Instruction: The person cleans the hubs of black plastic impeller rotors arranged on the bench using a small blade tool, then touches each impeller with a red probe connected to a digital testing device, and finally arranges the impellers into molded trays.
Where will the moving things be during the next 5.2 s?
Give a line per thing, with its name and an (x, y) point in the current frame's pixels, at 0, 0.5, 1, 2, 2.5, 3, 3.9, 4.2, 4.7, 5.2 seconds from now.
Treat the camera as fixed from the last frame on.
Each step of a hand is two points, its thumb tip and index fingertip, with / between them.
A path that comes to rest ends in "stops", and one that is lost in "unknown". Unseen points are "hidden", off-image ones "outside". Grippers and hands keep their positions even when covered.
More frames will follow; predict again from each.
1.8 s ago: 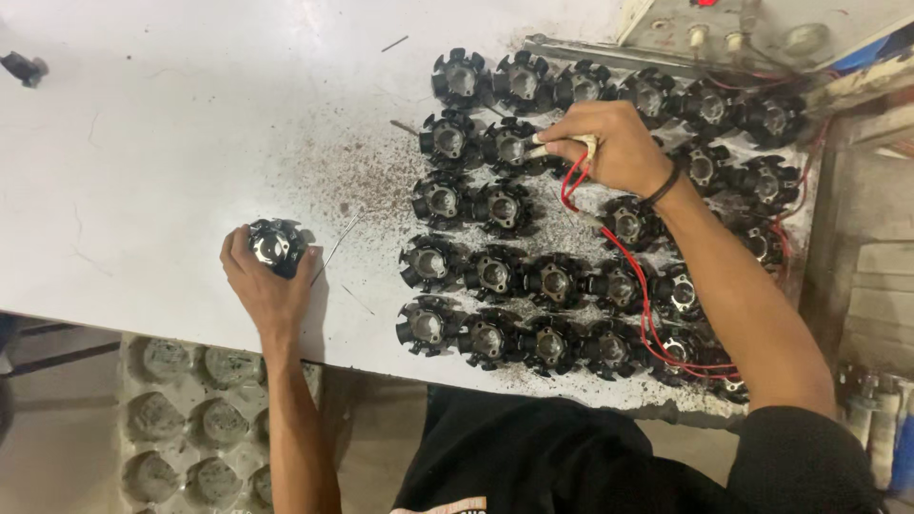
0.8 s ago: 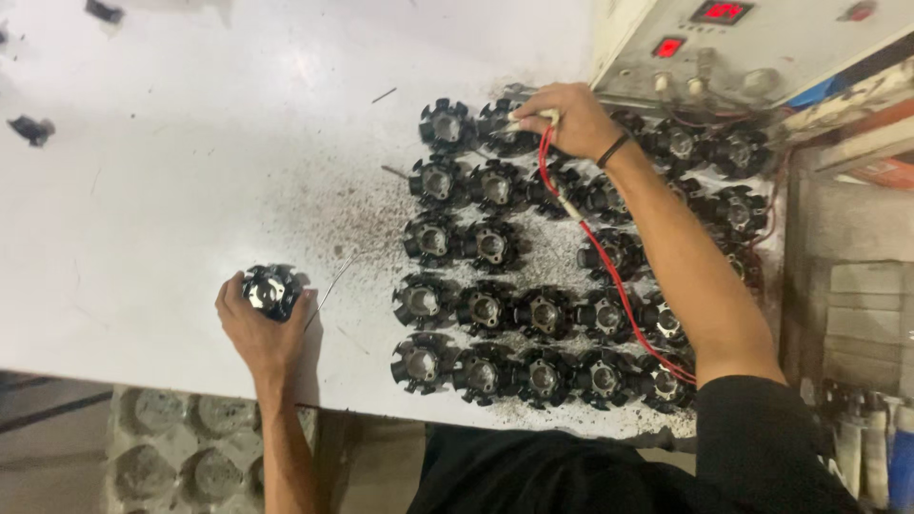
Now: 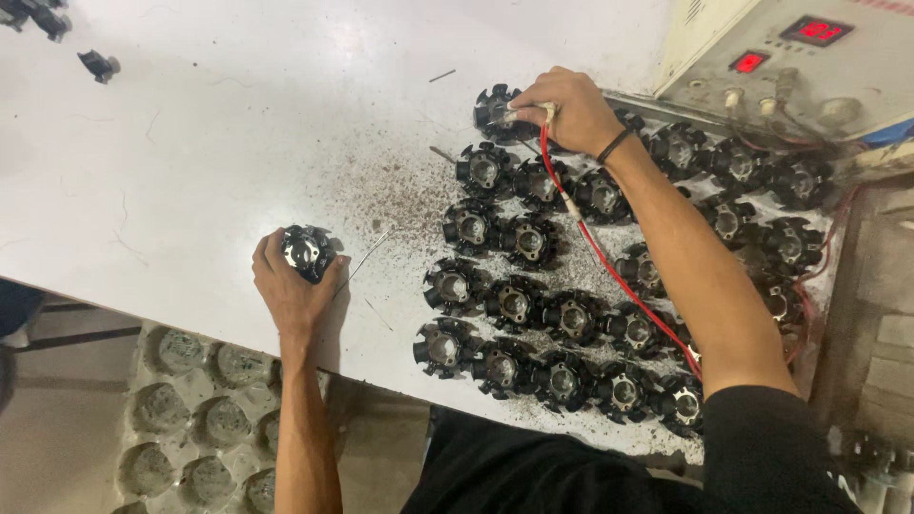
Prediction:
test probe with red leads: (544, 110) (538, 127) (520, 170) (500, 294) (514, 345) (480, 355) (484, 359) (476, 361) (515, 352) outside
black impeller rotor: (306, 251) (306, 252) (307, 251) (305, 252) (306, 249) (304, 253) (304, 250) (304, 253) (304, 253) (387, 264)
left hand: (341, 261)/(277, 231) (341, 259)/(278, 231) (342, 260)/(280, 230) (341, 261)/(277, 232) (342, 260)/(276, 232) (338, 262)/(273, 231) (340, 261)/(274, 232) (340, 262)/(274, 231) (337, 265)/(272, 236) (429, 290)/(363, 229)
right hand: (515, 119)/(514, 108) (508, 138)/(508, 129) (494, 173)/(491, 165) (478, 299)/(466, 290) (482, 357)/(463, 346) (459, 361)/(449, 348) (469, 372)/(444, 360) (476, 369)/(449, 360) (510, 360)/(494, 347) outside

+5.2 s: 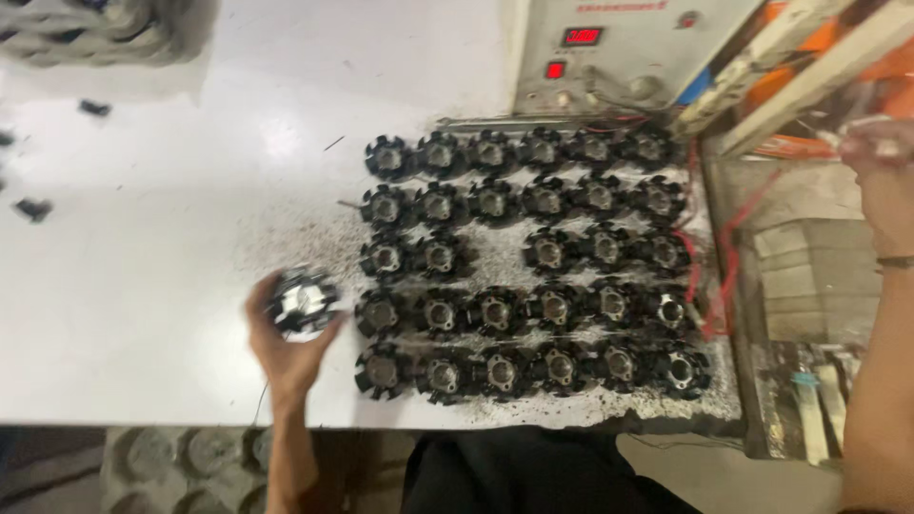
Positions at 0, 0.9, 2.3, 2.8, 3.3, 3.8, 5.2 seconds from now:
test probe with red leads: (854, 143) (779, 226) (713, 261) (713, 261) (713, 261) (713, 261) hidden
black impeller rotor: (301, 303) (572, 382) hidden hidden hidden hidden hidden
black impeller rotor: (388, 157) (388, 157) (388, 157) (388, 157) (388, 157) (378, 159) (222, 228)
clear molded plastic tray: (186, 468) (186, 468) (186, 468) (184, 500) (183, 513) outside (108, 415)
left hand: (347, 317)/(271, 277) (563, 441)/(552, 368) (490, 341)/(460, 297) (299, 432)/(272, 433) (289, 429)/(282, 428) outside (392, 269)/(380, 246)
right hand: (852, 142)/(849, 126) (768, 235)/(764, 214) (620, 52)/outside (694, 326)/(707, 284) (622, 138)/(625, 129) (360, 182)/(386, 165) (380, 176)/(387, 158)

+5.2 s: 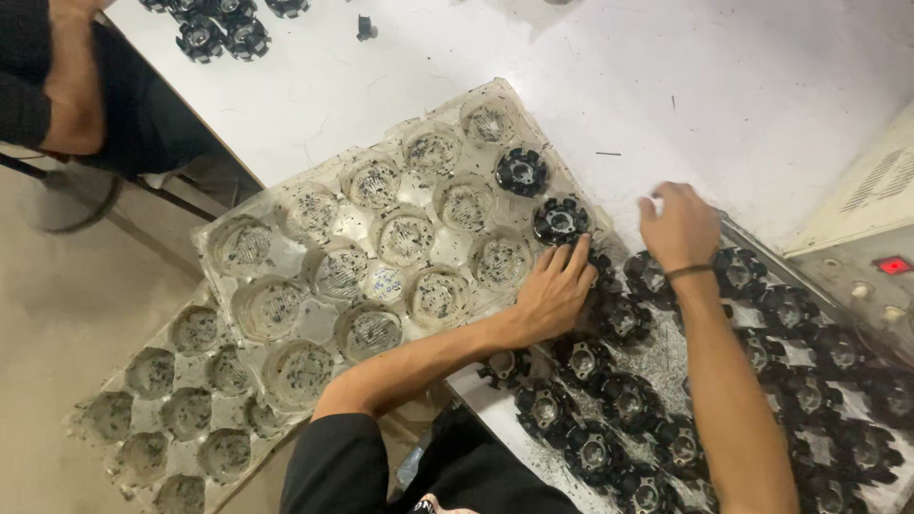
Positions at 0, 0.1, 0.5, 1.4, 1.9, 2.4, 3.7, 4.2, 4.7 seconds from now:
black impeller rotor: hidden (692, 233) (659, 260) (642, 237) (497, 229) (495, 201) (582, 162) stops
black impeller rotor: (737, 271) (737, 271) (737, 271) (737, 271) (737, 271) (737, 271) (737, 271) (738, 273) (716, 296)
black impeller rotor: (594, 271) (595, 271) (564, 182) (591, 84) stops
black impeller rotor: (624, 320) (624, 320) (624, 320) (624, 320) (613, 317) (602, 315) (450, 243) (533, 203) (533, 203)
black impeller rotor: (539, 316) (539, 316) (539, 316) (524, 270) (438, 149) (462, 155) (541, 120) stops
black impeller rotor: (584, 363) (584, 363) (584, 363) (584, 363) (584, 363) (584, 363) (487, 297) (579, 253) (579, 253)
black impeller rotor: (504, 364) (504, 364) (504, 364) (504, 364) (504, 364) (504, 364) (409, 192) (479, 159) (495, 154)
left hand: (579, 293)/(586, 268) (581, 289)/(589, 266) (575, 175)/(570, 175) (517, 239)/(534, 244) (468, 157)/(445, 142) (495, 195)/(468, 157) (430, 199)/(411, 190) (495, 164)/(478, 161) (523, 444)/(574, 415)
right hand: (627, 212)/(645, 203) (649, 229)/(693, 206) (634, 265)/(678, 239) (602, 255)/(636, 232) (481, 261)/(489, 214) (626, 349)/(577, 314) (488, 276)/(483, 255) (704, 276)/(756, 249) (663, 309)/(720, 264)

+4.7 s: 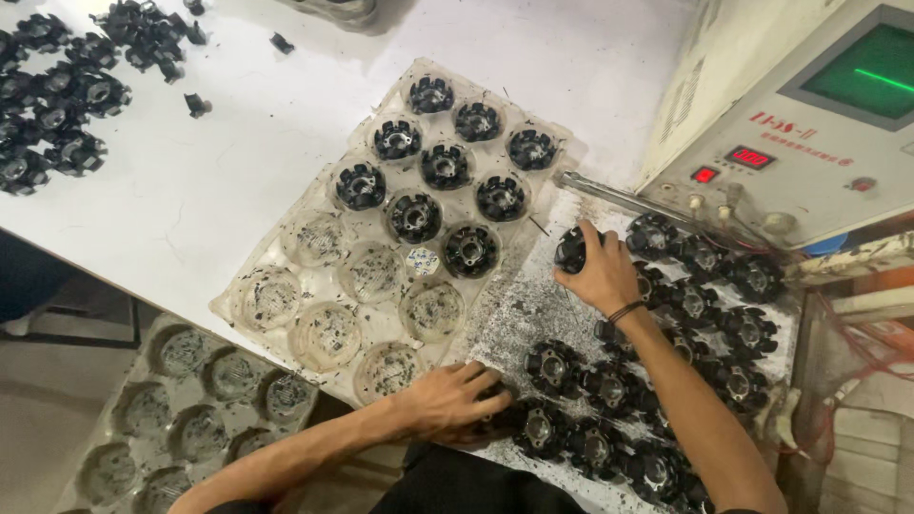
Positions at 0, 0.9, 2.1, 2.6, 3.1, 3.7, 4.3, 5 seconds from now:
black impeller rotor: (577, 250) (373, 270) (369, 273) (369, 273) (369, 273) (369, 273) hidden hidden
black impeller rotor: (651, 237) (651, 237) (651, 237) (577, 241) (373, 388) (381, 380) hidden hidden
black impeller rotor: (646, 286) (646, 286) (646, 286) hidden hidden (629, 288) (620, 330) (512, 113)
black impeller rotor: (493, 404) (319, 238) (319, 238) (319, 238) (319, 238) (319, 238) hidden hidden
clear molded plastic tray: (193, 428) (193, 428) (193, 428) (167, 479) (187, 423) (13, 412) (376, 230) (397, 228)
left hand: (473, 446)/(508, 400) (377, 294)/(369, 276) (256, 365)/(238, 356) (309, 388)/(307, 388) (171, 437)/(192, 447) (69, 452)/(29, 444) (558, 173)/(554, 137) (428, 142)/(451, 97)
right hand: (553, 274)/(583, 220) (525, 339)/(477, 323) (467, 284)/(460, 281) (555, 261)/(576, 252) (368, 376)/(352, 330) (655, 319)/(606, 298) (635, 365)/(601, 319) (487, 143)/(494, 85)

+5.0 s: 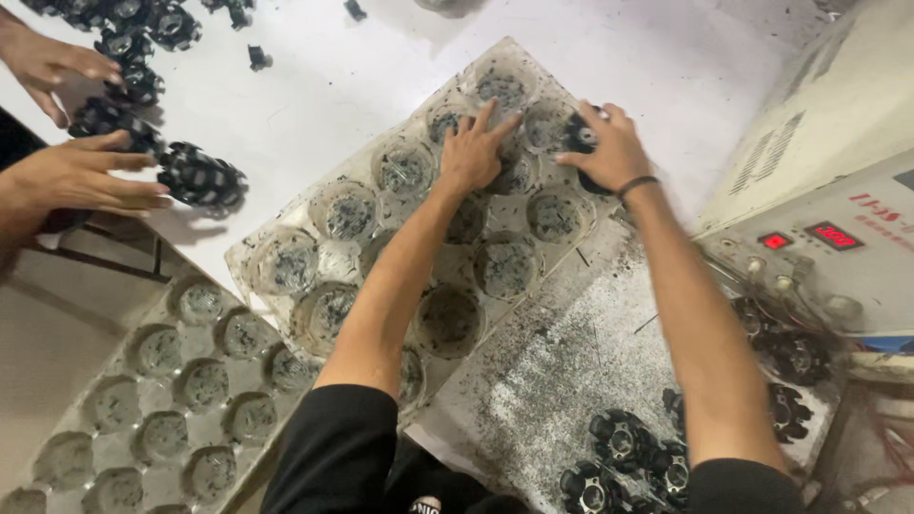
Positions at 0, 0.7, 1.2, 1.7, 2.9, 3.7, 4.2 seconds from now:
black impeller rotor: (748, 323) (749, 321) (731, 367) (712, 402) (553, 188) (463, 232) hidden
black impeller rotor: (581, 133) (543, 121) stops
black impeller rotor: (620, 438) (620, 438) (619, 434) hidden (495, 84) stops
black impeller rotor: (591, 493) (591, 493) (591, 493) (591, 504) (450, 126) stops
left hand: (488, 147)/(523, 105) (613, 365)/(661, 360) (592, 458)/(620, 441) (557, 489)/(581, 482) (482, 139)/(451, 122) (482, 127)/(469, 121) (519, 212)/(521, 173)
right hand: (550, 160)/(570, 102) (710, 328)/(750, 326) (686, 373)/(728, 375) (666, 418)/(713, 409) (529, 241)/(554, 203) (449, 265)/(465, 228) (754, 370)/(810, 362)

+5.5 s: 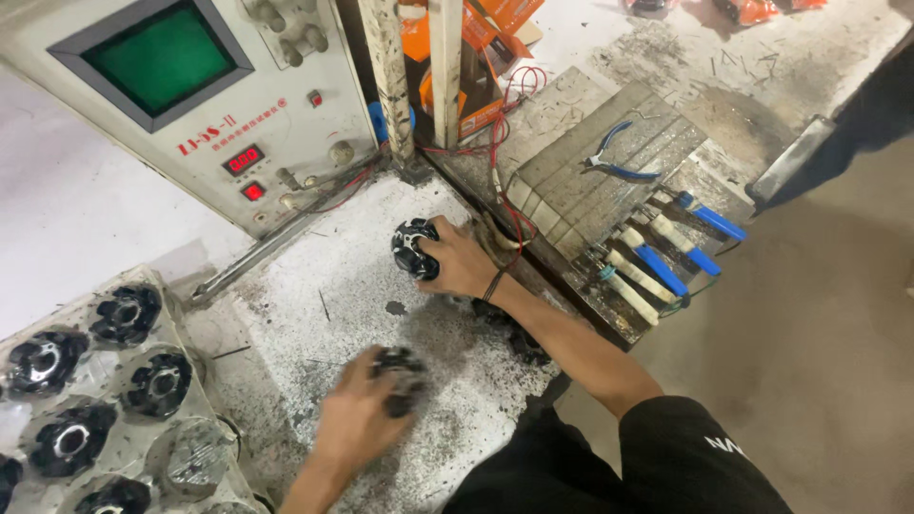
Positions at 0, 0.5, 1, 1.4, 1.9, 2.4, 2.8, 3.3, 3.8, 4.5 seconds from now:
black impeller rotor: (417, 247) (213, 376) outside outside outside stops
black impeller rotor: (43, 363) (43, 363) (43, 363) (43, 363) (43, 363) (43, 363) (43, 363) (43, 363) (46, 361) outside
black impeller rotor: (69, 438) (69, 438) (69, 438) (69, 438) (69, 438) (69, 438) (69, 438) (69, 438) (72, 437) outside
black impeller rotor: (194, 454) (194, 454) (194, 454) (194, 454) (194, 454) (194, 454) (194, 454) (194, 454) (198, 451) (34, 240)
black impeller rotor: (157, 383) (157, 383) (157, 383) (157, 383) (157, 383) (157, 383) (157, 383) (157, 383) (161, 382) (11, 185)
black impeller rotor: (453, 263) (453, 263) (453, 263) (453, 263) (453, 263) (453, 263) (453, 263) (453, 263) (278, 461) (100, 254)
black impeller rotor: (396, 378) outside outside outside outside outside outside outside outside outside
black impeller rotor: (494, 300) (494, 300) (494, 300) (494, 300) (492, 300) (458, 280) (405, 302) outside outside hidden
black impeller rotor: (530, 339) (530, 339) (530, 339) (530, 339) (530, 339) (545, 328) (346, 425) outside outside outside
clear molded plastic tray: (100, 421) (100, 421) (100, 421) (100, 421) (100, 421) (100, 421) (100, 421) (100, 421) outside outside
left hand: (395, 408)/(380, 390) outside outside outside (295, 466)/(267, 452) (541, 365)/(550, 337) (380, 466)/(356, 435) outside outside outside
right hand: (422, 287)/(423, 248) (247, 433)/(215, 382) outside outside (495, 335)/(467, 298) (461, 305)/(438, 273) (411, 330)/(387, 298) outside (251, 364)/(235, 343) (254, 358)/(228, 333)

